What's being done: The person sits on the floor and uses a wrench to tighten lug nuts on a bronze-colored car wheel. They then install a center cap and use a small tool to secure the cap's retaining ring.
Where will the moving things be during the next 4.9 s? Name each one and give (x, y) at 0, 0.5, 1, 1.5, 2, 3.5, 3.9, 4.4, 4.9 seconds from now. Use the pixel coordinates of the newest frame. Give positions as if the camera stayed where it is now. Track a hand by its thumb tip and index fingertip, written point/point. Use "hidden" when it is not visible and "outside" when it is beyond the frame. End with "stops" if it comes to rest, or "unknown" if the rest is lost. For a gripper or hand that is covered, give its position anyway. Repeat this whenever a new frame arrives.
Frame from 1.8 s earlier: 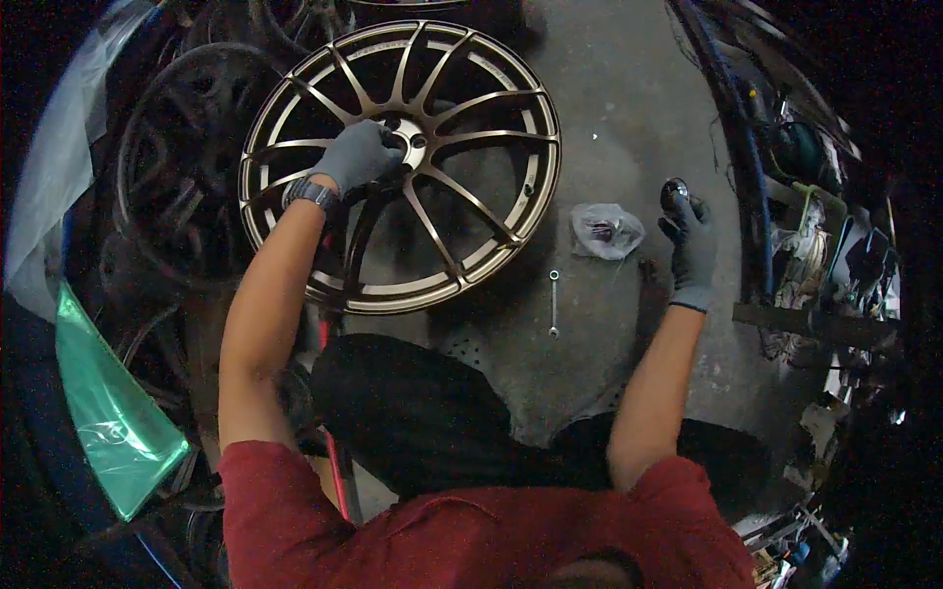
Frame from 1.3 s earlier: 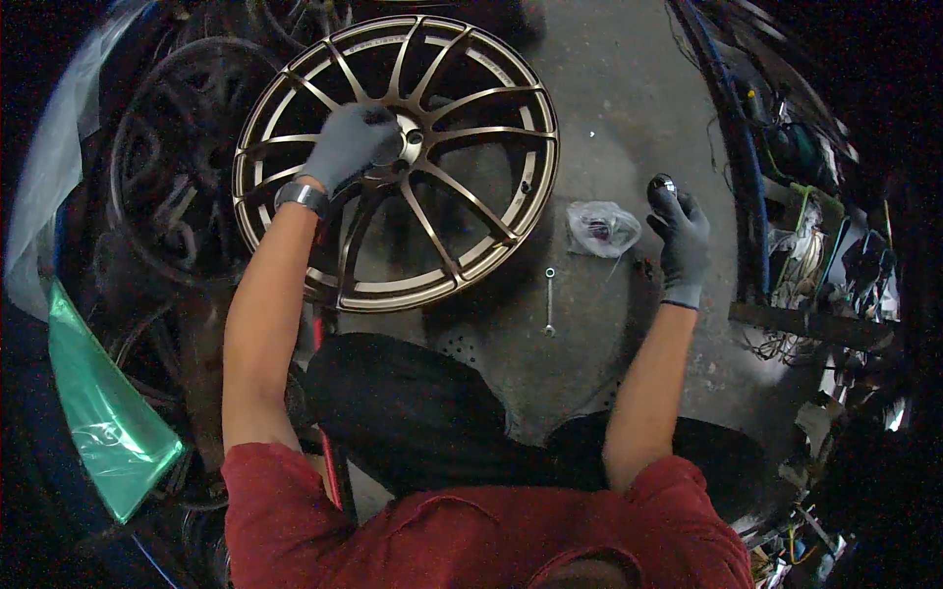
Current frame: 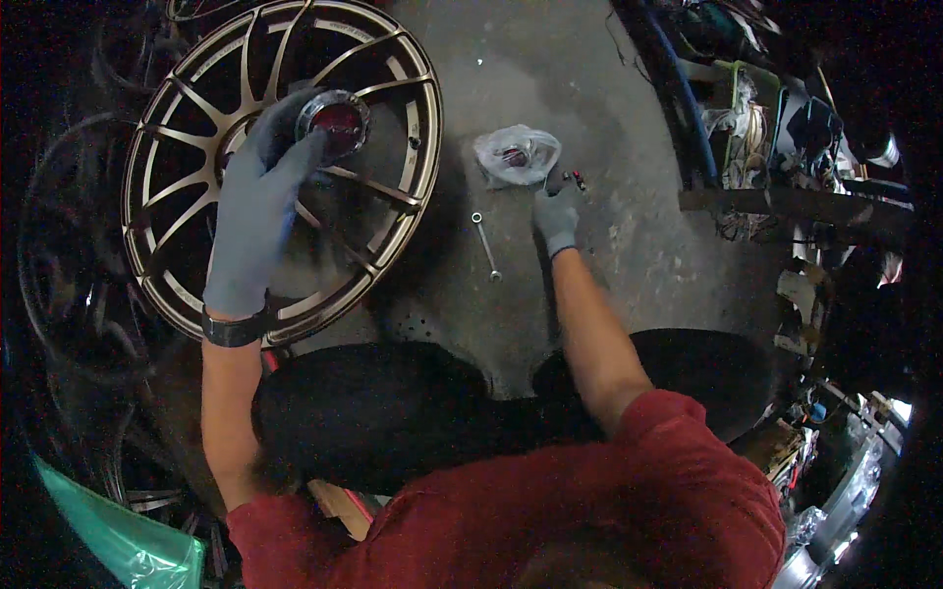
chrome center cap with red logo: (333, 125) (329, 129) (244, 126) (228, 142) (226, 138) (273, 134) (271, 150) stops
left hand: (319, 131)/(319, 95) (297, 148)/(306, 105) (223, 163)/(224, 126) (203, 169)/(209, 145) (203, 146)/(204, 124) (103, 233)/(114, 211) (104, 229)/(106, 216) (108, 225)/(107, 215) (114, 217)/(111, 207)
right hand: (543, 191)/(554, 188) (433, 63)/(436, 26) (258, 164)/(217, 100) (250, 171)/(207, 115) (237, 167)/(184, 125) (287, 144)/(249, 116) (288, 155)/(248, 133) stops

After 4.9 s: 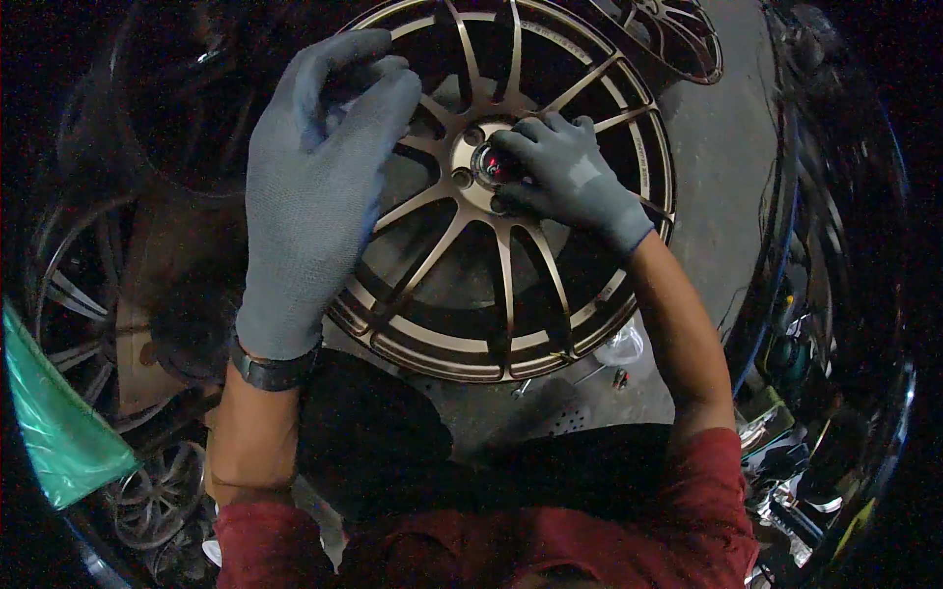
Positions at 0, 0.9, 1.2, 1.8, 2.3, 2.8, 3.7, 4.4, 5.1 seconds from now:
translucent white plastic bag of parts: (620, 346) (619, 333) (631, 326) (612, 334) (628, 342) (623, 351) (624, 343) (625, 344) (626, 336)
center cap in clear wrapper: hidden hidden hidden hidden (654, 358) (659, 319) (654, 301) stops
left hand: (399, 81)/(382, 47) (596, 431)/(591, 418) (617, 340)/(607, 316) (578, 317)/(578, 308) (604, 323)/(588, 329) (606, 332)/(589, 329) (615, 331)/(603, 329) (613, 328)/(596, 326) (615, 320)/(599, 321)
right hand: (511, 192)/(505, 140) (626, 337)/(625, 326) (613, 329)/(623, 306) (620, 349)/(634, 334) (641, 357)/(644, 350) (659, 316)/(658, 311) (610, 350)/(619, 337) (630, 347)/(638, 332) (629, 331)/(638, 328)

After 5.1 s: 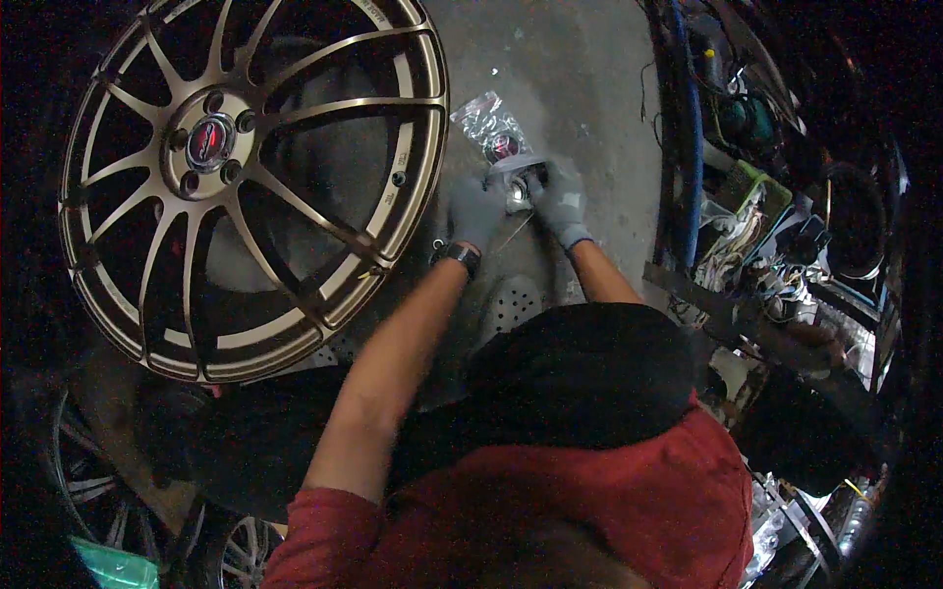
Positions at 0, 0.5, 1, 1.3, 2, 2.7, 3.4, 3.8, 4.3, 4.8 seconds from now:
left hand: (500, 173)/(488, 184) (499, 171)/(491, 181) (498, 168)/(494, 175) (501, 170)/(492, 183) (512, 176)/(502, 186) (500, 175)/(484, 160) (507, 177)/(507, 168) (501, 185)/(501, 175) (515, 174)/(517, 171) (519, 182)/(526, 178)
right hand: (533, 174)/(542, 166) (531, 168)/(540, 162) (539, 175)/(544, 166) (532, 169)/(539, 161) (532, 168)/(537, 159) (541, 173)/(539, 163) (535, 172)/(536, 165) (526, 181)/(527, 169) (527, 184)/(534, 173) (522, 195)/(534, 173)

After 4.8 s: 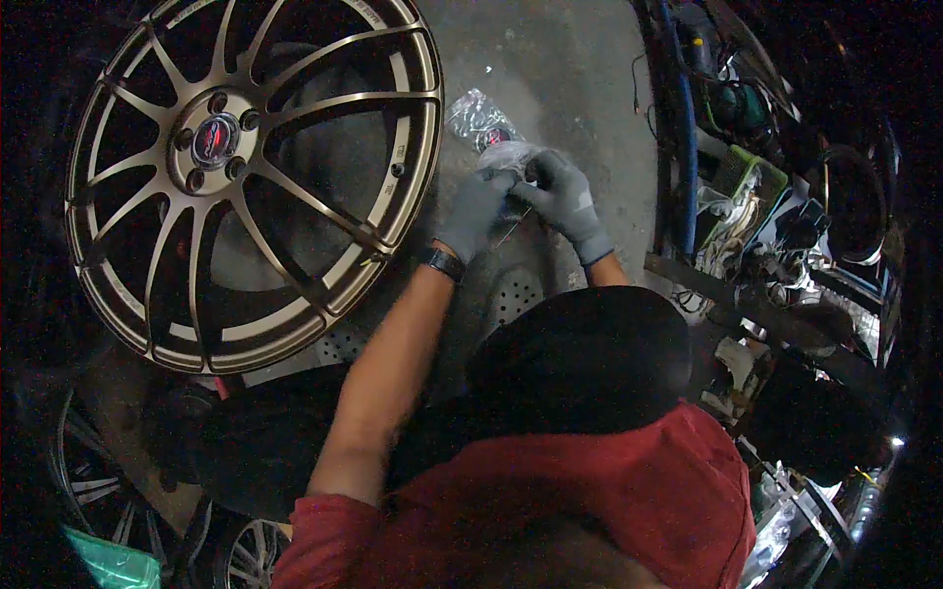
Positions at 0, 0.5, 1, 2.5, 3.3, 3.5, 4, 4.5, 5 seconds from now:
thin metal hex key: (511, 231) (511, 231) hidden hidden (441, 82) (369, 128) (286, 110) (260, 127) (264, 119)
left hand: (513, 174)/(520, 170) (485, 167)/(491, 179) (506, 195)/(495, 186) (167, 20)/(266, 76) (226, 172)/(251, 177) (193, 193)/(228, 181) (235, 261)/(246, 245) (247, 284)/(254, 268) (233, 309)/(241, 293)
right hand: (517, 186)/(527, 164) (536, 207)/(545, 200) (528, 208)/(534, 196) outside (618, 64)/(578, 56) (517, 91)/(491, 98) (364, 98)/(364, 95) (328, 104)/(334, 98) (352, 95)/(356, 91)

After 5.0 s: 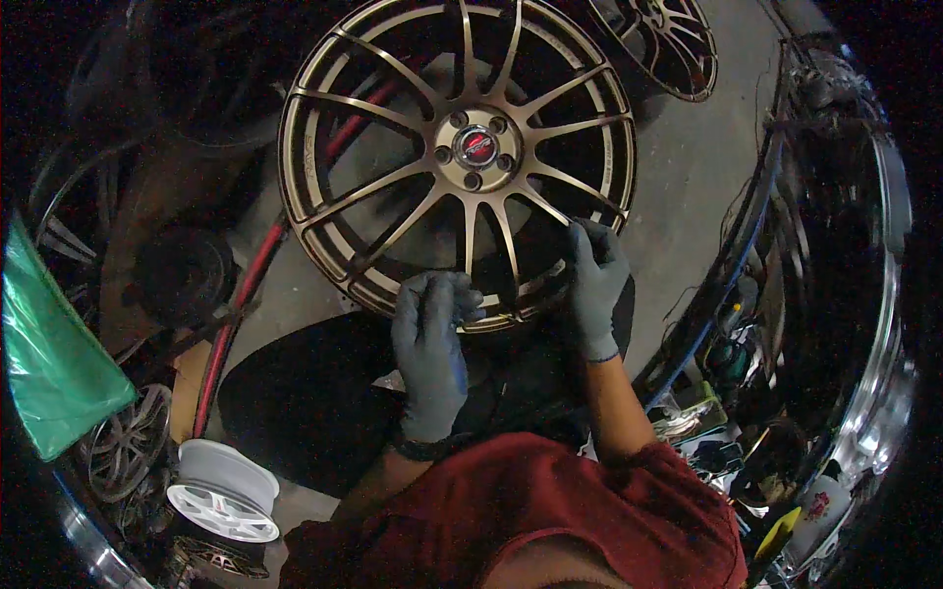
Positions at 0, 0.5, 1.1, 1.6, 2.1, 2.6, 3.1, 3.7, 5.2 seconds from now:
thin metal hex key: (550, 209) (555, 275) (523, 307) (503, 299) (482, 291) (468, 287) (460, 287) (462, 286) (578, 395)
left hand: (441, 283)/(448, 276) (486, 267)/(481, 253) (515, 310)/(515, 308) (509, 315)/(510, 292) (477, 295)/(473, 276) (471, 318)/(471, 299) (462, 315)/(464, 296) (464, 313)/(463, 295) (564, 415)/(564, 397)
right hand: (577, 230)/(576, 224) (620, 295)/(621, 282) (560, 311)/(558, 296) (534, 306)/(532, 294) (523, 196)/(526, 187) (491, 126)/(495, 124) (488, 126)/(487, 118) (480, 120)/(482, 116) (530, 229)/(524, 220)

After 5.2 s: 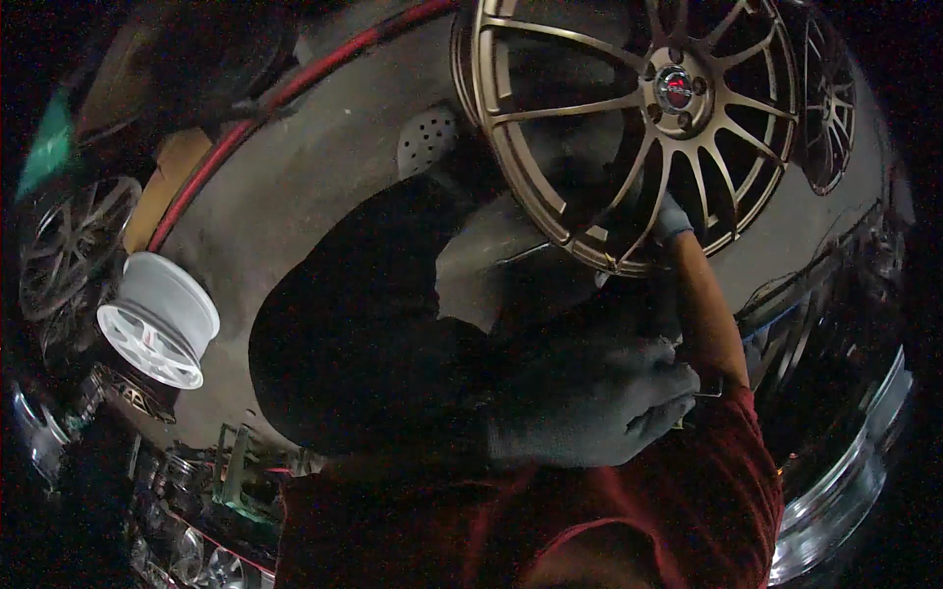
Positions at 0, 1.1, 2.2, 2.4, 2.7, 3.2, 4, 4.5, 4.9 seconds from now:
thin metal hex key: (707, 393) (679, 375) (629, 288) (582, 265) (540, 254) (544, 253) (678, 336) (683, 384) (677, 366)
left hand: (682, 407)/(690, 388) (649, 390)/(660, 369) (602, 318)/(618, 296) (560, 295)/(574, 271) (525, 284)/(534, 263) (529, 278)/(541, 264) (649, 366)/(668, 337) (650, 401)/(671, 387) (643, 383)/(660, 362)
right hand: (629, 183)/(624, 172) (621, 169)/(617, 157) (614, 173)/(610, 158) (615, 184)/(612, 168) (614, 188)/(609, 172) (610, 188)/(606, 171) (582, 150)/(579, 131) (657, 197)/(657, 183) (681, 143)/(687, 132)

